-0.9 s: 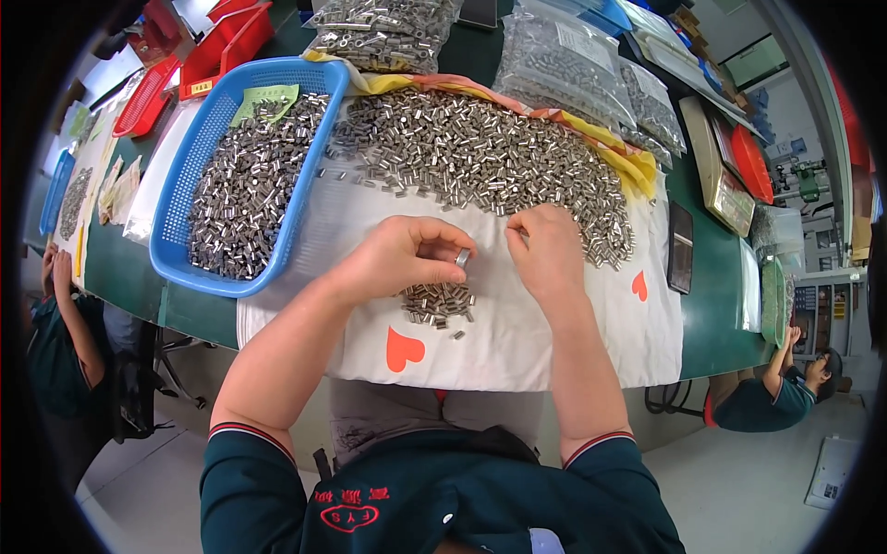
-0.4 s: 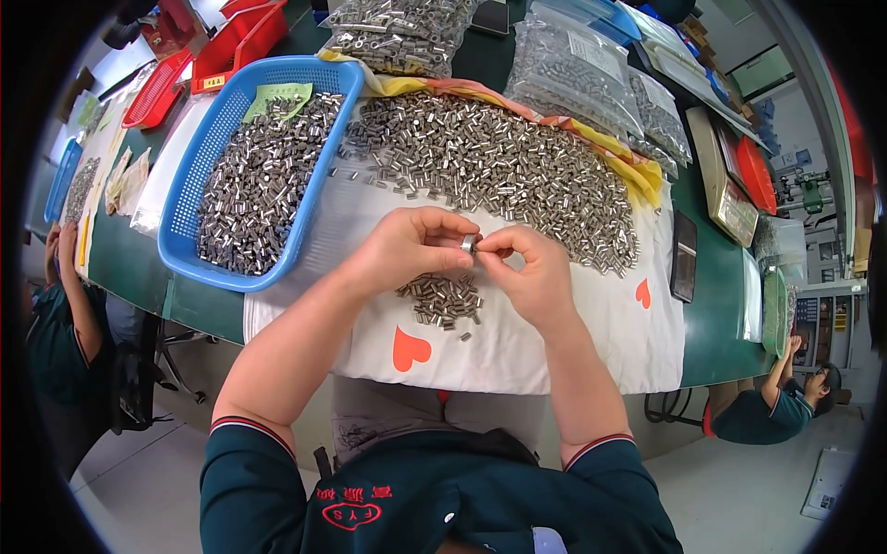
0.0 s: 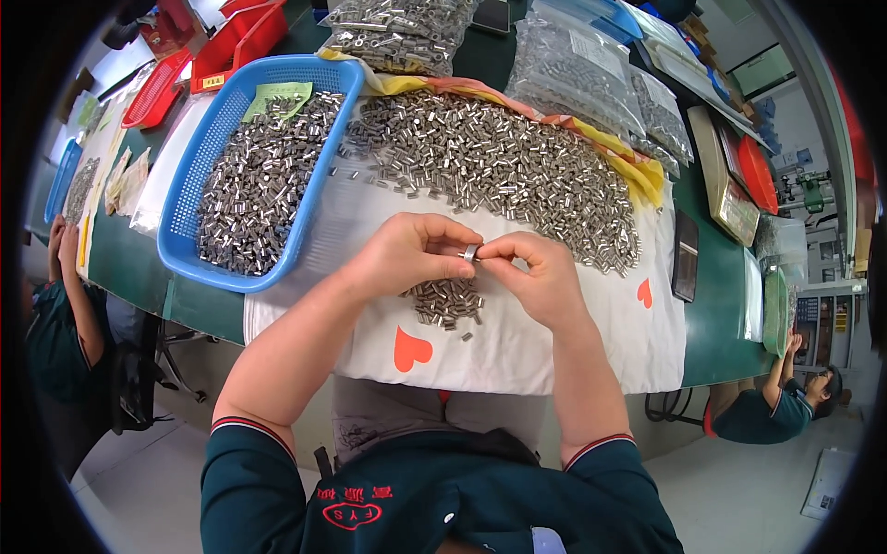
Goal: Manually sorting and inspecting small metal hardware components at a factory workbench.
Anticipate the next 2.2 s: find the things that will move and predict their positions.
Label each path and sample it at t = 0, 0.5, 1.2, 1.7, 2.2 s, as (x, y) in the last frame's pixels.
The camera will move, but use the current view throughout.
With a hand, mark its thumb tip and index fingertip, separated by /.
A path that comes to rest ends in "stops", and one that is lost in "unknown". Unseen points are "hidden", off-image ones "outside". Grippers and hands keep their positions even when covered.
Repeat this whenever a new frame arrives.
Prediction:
right hand: (484, 263)/(486, 253) (533, 255)/(537, 248) (484, 259)/(485, 251) (486, 266)/(487, 260) (517, 219)/(519, 214)

